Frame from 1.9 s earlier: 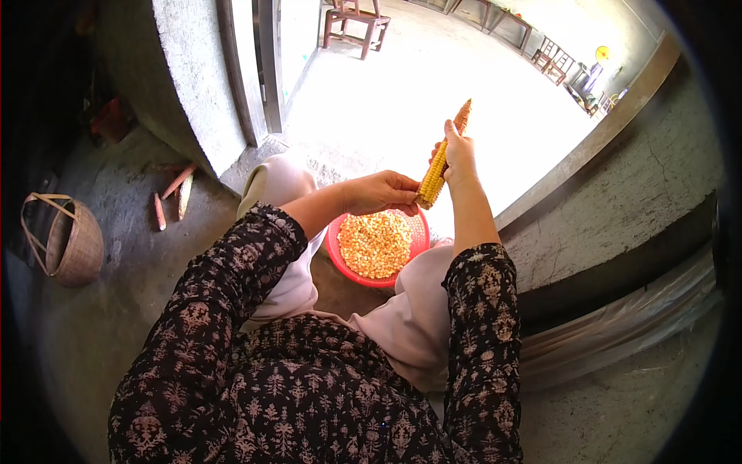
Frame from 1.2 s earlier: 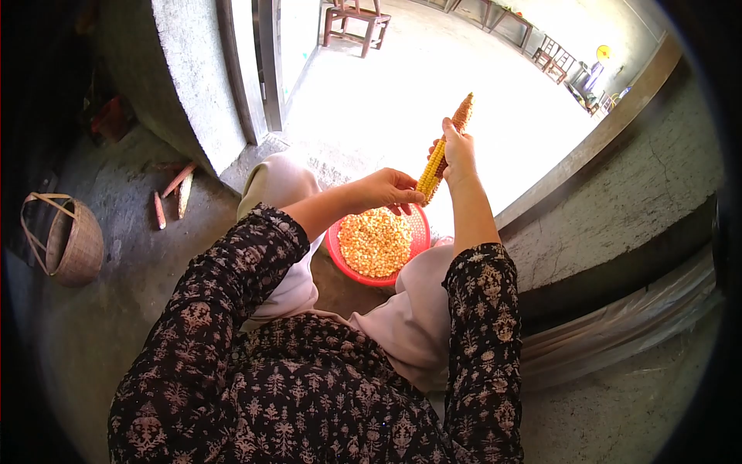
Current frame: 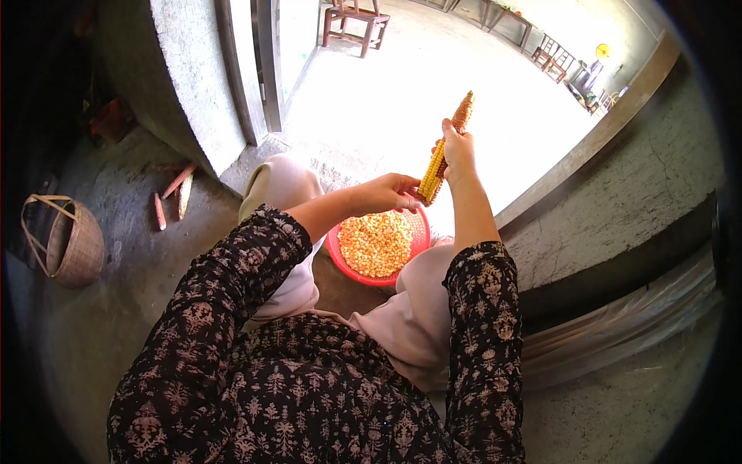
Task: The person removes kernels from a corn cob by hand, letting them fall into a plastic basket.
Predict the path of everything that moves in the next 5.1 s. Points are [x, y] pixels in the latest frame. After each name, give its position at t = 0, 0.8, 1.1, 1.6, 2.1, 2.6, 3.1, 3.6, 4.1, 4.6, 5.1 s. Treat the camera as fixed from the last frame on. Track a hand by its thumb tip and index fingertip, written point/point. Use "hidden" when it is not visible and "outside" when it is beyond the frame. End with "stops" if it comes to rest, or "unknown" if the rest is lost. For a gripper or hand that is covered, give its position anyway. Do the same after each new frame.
partly shelled corn cob: [445, 148] [442, 147] [443, 147] [441, 148] [440, 150] [450, 152] [447, 157] [444, 179] [439, 201] [442, 194] [441, 189]
left hand: [420, 203]/[430, 195] [426, 203]/[425, 192] [425, 202]/[422, 189] [427, 202]/[418, 190] [421, 198]/[410, 187] [427, 188]/[418, 177] [415, 181]/[413, 169] [409, 176]/[409, 165] [409, 185]/[415, 170] [410, 176]/[417, 170] [405, 154]/[408, 168]
right hand: [444, 118]/[448, 131] [442, 121]/[445, 134] [443, 122]/[446, 134] [440, 122]/[444, 134] [441, 122]/[443, 134] [462, 123]/[459, 132] [491, 137]/[492, 141] [493, 173]/[492, 190] [448, 220]/[455, 226] [448, 211]/[455, 215] [439, 200]/[447, 206]

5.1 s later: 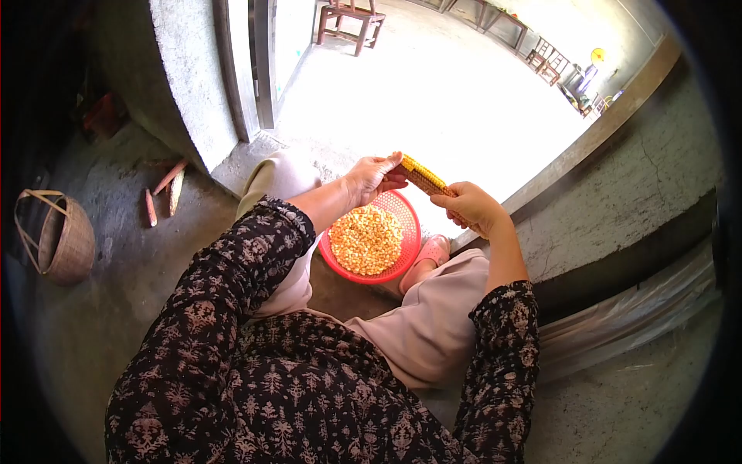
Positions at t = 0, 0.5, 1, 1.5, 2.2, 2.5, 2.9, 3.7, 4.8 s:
right hand: [435, 200]/[443, 206] [427, 196]/[436, 200] [420, 195]/[431, 195] [419, 192]/[434, 194] [421, 193]/[434, 194] [420, 194]/[434, 194] [422, 196]/[436, 194] stops

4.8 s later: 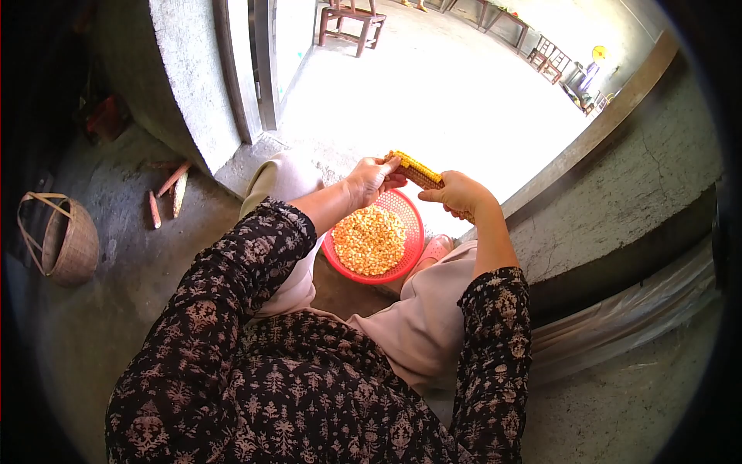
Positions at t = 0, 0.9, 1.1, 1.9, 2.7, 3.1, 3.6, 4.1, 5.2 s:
left hand: [398, 157]/[402, 164] [401, 155]/[402, 167] [400, 158]/[402, 167] [396, 167]/[403, 168] [405, 155]/[404, 170] [402, 161]/[403, 170] [401, 167]/[405, 171] [405, 162]/[403, 171] [397, 178]/[392, 172]

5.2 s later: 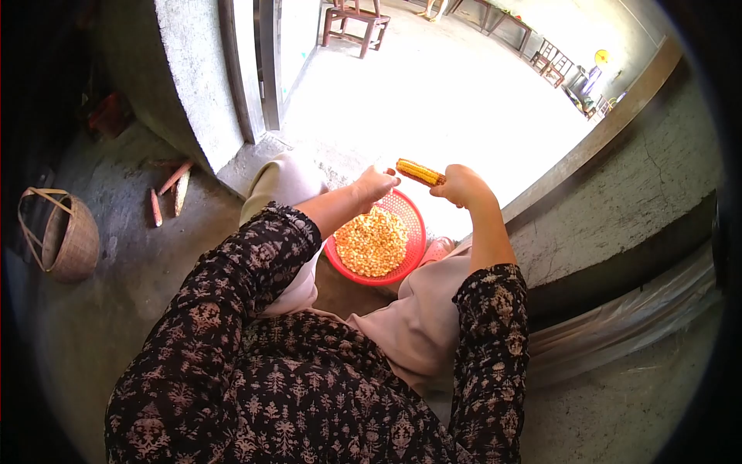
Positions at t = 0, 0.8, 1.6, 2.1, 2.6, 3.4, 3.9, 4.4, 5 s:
left hand: [400, 180]/[395, 174] [382, 261]/[382, 252] [368, 254]/[364, 251] [422, 280]/[416, 279] [383, 139]/[389, 160] [395, 133]/[407, 160] [401, 141]/[409, 162] [402, 142]/[413, 164] [407, 149]/[413, 170]
right hand: [434, 192]/[448, 190] [427, 187]/[442, 183] [431, 189]/[448, 196] [426, 181]/[441, 185] [435, 164]/[447, 185] [425, 177]/[442, 185] [429, 180]/[441, 186] stops

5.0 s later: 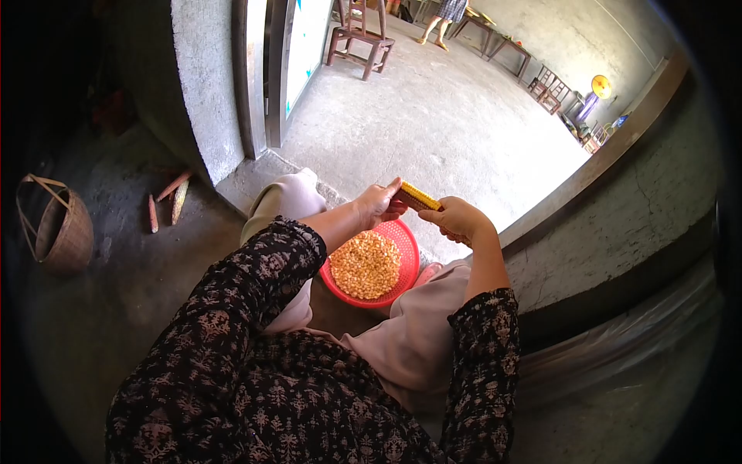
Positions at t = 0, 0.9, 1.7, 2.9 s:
partly shelled corn cob: [434, 209] [443, 207] [434, 193] [435, 195]
left hand: [400, 178]/[404, 198] [400, 200]/[402, 204] [277, 219]/[277, 224] [276, 216]/[283, 216]
right hand: [423, 214]/[435, 225] [435, 211]/[448, 224] [426, 194]/[435, 208] [428, 195]/[438, 209]

